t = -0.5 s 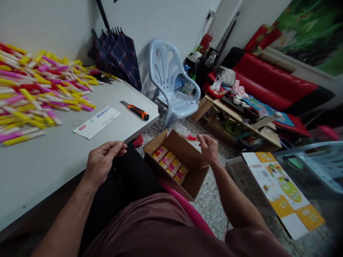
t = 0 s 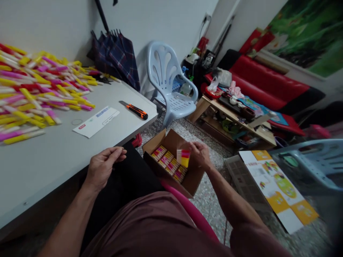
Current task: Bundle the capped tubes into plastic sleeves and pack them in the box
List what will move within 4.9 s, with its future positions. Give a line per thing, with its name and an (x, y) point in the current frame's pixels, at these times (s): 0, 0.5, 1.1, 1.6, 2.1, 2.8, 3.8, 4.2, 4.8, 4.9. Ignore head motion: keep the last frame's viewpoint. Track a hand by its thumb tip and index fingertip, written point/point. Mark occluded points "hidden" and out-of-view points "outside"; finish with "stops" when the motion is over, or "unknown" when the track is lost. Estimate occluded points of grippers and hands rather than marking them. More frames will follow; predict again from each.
clear plastic sleeve of capped tubes: (183, 156) (179, 148) (157, 151) (146, 164) (143, 157) (134, 162) (168, 155) (176, 154) (142, 160) (135, 164)
left hand: (124, 150)/(124, 149) (127, 152)/(128, 150) (155, 165)/(159, 154) (142, 173)/(145, 166) (125, 163)/(131, 168) (109, 163)/(114, 177) (143, 170)/(142, 176) (146, 165)/(144, 161) (135, 146)/(138, 147) (128, 149)/(131, 150)
right hand: (190, 144)/(189, 151) (188, 136)/(189, 143) (177, 121)/(178, 130) (156, 137)/(161, 147) (162, 128)/(167, 136) (154, 135)/(160, 144) (189, 139)/(189, 143) (186, 135)/(186, 139) unknown

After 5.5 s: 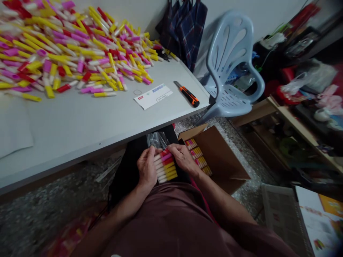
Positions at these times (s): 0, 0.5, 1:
clear plastic sleeve of capped tubes: (164, 163) (162, 170) (161, 166)
left hand: (154, 146)/(156, 150) (161, 160)/(160, 158) (161, 169)/(159, 161)
right hand: (168, 146)/(172, 156) (162, 154)/(163, 161) (171, 151)/(167, 155)

